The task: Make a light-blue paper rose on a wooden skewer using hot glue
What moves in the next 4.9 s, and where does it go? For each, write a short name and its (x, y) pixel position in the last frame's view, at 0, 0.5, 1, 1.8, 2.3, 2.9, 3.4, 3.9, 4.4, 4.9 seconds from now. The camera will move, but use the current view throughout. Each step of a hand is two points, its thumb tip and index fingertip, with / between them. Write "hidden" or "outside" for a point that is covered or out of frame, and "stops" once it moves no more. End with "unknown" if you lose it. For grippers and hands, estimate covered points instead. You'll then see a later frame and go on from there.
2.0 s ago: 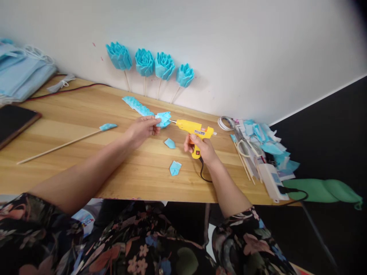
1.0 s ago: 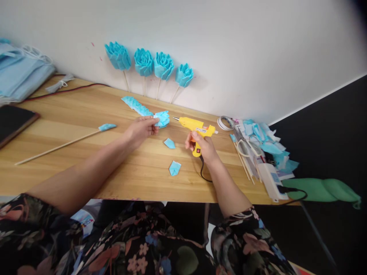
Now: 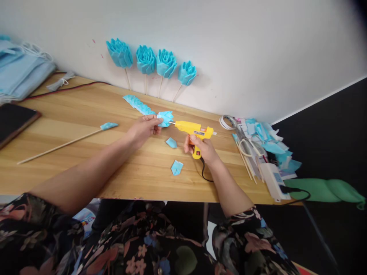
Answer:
yellow hot glue gun: (196, 131) (193, 131) (193, 131) (209, 124) (206, 136) (213, 129) stops
partly made blue paper rose head: (165, 118) (166, 120) (165, 118) (164, 118) (167, 119) (169, 120) (171, 122) (173, 123) (168, 121) (167, 118)
left hand: (164, 120)/(158, 123) (167, 121)/(158, 125) (167, 119)/(158, 124) (163, 117)/(158, 120) (166, 119)/(160, 123) (170, 121)/(163, 126) (172, 123)/(164, 128) (163, 123)/(163, 124) (166, 122)/(157, 127) (167, 119)/(159, 126)
right hand: (189, 134)/(187, 149) (186, 136)/(186, 149) (186, 136)/(187, 150) (197, 126)/(198, 133) (201, 126)/(198, 123) (175, 119)/(177, 125) (174, 124)/(172, 125) (176, 126)/(175, 127) (179, 114)/(177, 124) (174, 125)/(175, 126)

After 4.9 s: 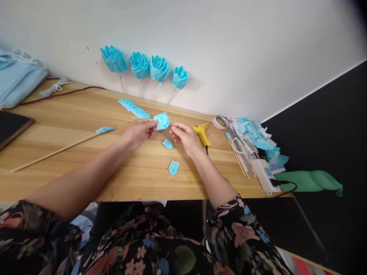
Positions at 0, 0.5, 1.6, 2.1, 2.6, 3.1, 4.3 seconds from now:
folded blue paper petal: (167, 144) (167, 144) (168, 144) (166, 140) (168, 133) (168, 133) hidden
right hand: (169, 127)/(170, 128) (170, 127)/(172, 132) (170, 150)/(170, 148) (171, 139)/(171, 140) (173, 130)/(175, 122) stops

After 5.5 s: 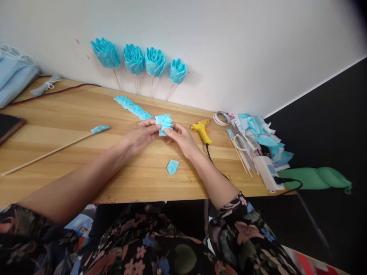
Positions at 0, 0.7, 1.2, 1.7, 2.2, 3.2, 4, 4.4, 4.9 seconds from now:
partly made blue paper rose head: (164, 124) (164, 124) (165, 126) (165, 124) (163, 122) (164, 123) (159, 118) (161, 118) (164, 121)
left hand: (163, 126)/(159, 124) (167, 128)/(160, 131) (166, 125)/(158, 133) (168, 127)/(158, 131) (164, 124)/(156, 130) (165, 125)/(157, 129) (159, 119)/(152, 124) (161, 120)/(154, 124) (163, 124)/(157, 128)
right hand: (162, 130)/(164, 129) (163, 128)/(166, 129) (164, 128)/(168, 132) (166, 125)/(167, 132) (166, 126)/(168, 132) (169, 121)/(169, 132) (210, 132)/(211, 125) (198, 135)/(204, 131) (164, 124)/(167, 130)

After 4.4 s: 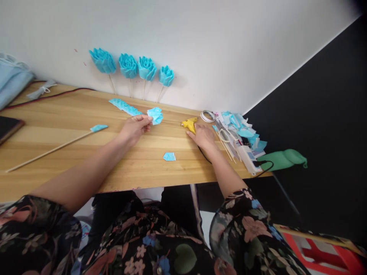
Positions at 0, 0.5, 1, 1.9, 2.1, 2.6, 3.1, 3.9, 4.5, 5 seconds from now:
yellow hot glue gun: (190, 125) (191, 124) (191, 124) (191, 124) (191, 124) (191, 124) (191, 124) (191, 124) (190, 125) (202, 106)
left hand: (155, 118)/(150, 121) (157, 121)/(152, 125) (159, 125)/(152, 128) (158, 120)/(152, 126) (158, 118)/(152, 126) (157, 117)/(153, 124) (158, 124)/(152, 126) (158, 123)/(153, 126) (153, 119)/(148, 122) (153, 116)/(147, 121)
right hand: (188, 132)/(194, 128) (158, 121)/(161, 127) (158, 125)/(161, 129) (163, 119)/(162, 129) (159, 122)/(162, 131) (162, 122)/(167, 130) (159, 122)/(162, 129) (160, 125)/(161, 130) (191, 132)/(195, 129) (202, 115)/(194, 117)

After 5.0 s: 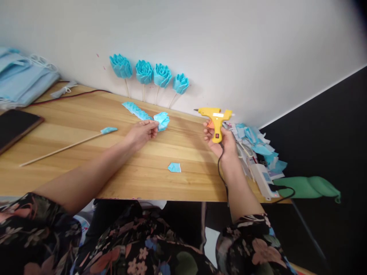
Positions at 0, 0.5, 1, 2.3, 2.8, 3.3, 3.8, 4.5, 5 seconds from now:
yellow hot glue gun: (216, 118) (193, 129) (188, 133) (186, 134) (189, 133) (190, 132) (190, 132) (199, 136) (199, 136)
folded blue paper petal: (174, 167) (174, 167) (174, 167) (174, 167) (174, 167) (174, 167) (174, 167) (174, 167) (170, 159)
right hand: (215, 127)/(206, 128) (190, 128)/(184, 136) (183, 137)/(181, 145) (178, 138)/(182, 148) (181, 136)/(184, 147) (182, 136)/(186, 147) (182, 138)/(191, 142) (179, 159)/(178, 161) (172, 156)/(167, 158)

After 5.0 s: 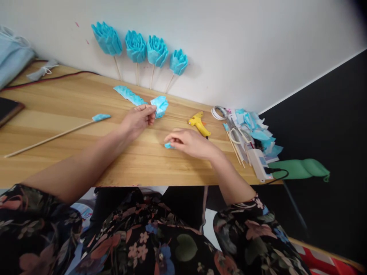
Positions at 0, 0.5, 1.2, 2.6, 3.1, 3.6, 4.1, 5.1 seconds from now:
partly made blue paper rose head: (160, 106) (159, 105) (161, 107) (166, 112) (163, 112) (164, 113) (165, 113) (166, 115)
folded blue paper petal: (169, 146) (169, 115) (166, 114) hidden hidden hidden hidden hidden
left hand: (158, 106)/(152, 113) (159, 110)/(155, 113) (161, 111)/(154, 113) (165, 114)/(158, 118) (165, 117)/(159, 120) (165, 120)/(159, 123) (168, 117)/(159, 123) (169, 119)/(158, 124)
right hand: (170, 143)/(165, 146) (171, 115)/(174, 118) (168, 115)/(172, 117) (165, 115)/(167, 119) (172, 109)/(171, 121) (167, 115)/(169, 122) (166, 116)/(168, 122) (167, 120)/(173, 125)

